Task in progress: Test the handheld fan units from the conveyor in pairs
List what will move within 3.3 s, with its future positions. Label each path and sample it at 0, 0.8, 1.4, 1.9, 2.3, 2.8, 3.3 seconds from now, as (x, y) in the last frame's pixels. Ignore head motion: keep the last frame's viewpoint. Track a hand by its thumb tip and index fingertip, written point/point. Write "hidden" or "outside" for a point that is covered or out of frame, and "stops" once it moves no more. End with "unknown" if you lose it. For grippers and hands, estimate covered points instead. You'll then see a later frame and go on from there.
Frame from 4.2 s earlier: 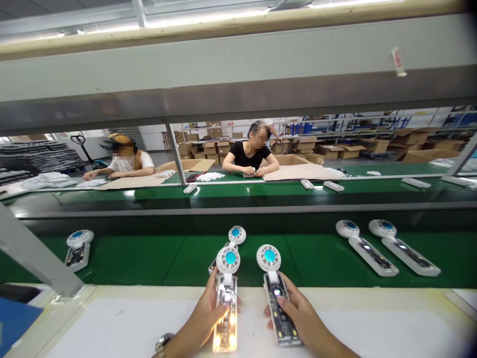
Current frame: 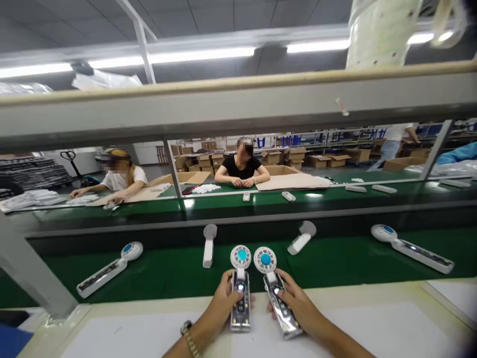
left hand: (245, 290)/(239, 276) (246, 298)/(242, 281) (250, 298)/(243, 281) (249, 298)/(243, 280) (249, 306)/(243, 281) stops
right hand: (275, 286)/(274, 271) (277, 291)/(275, 274) (277, 292)/(276, 273) (277, 291)/(275, 273) (278, 297)/(276, 272) stops

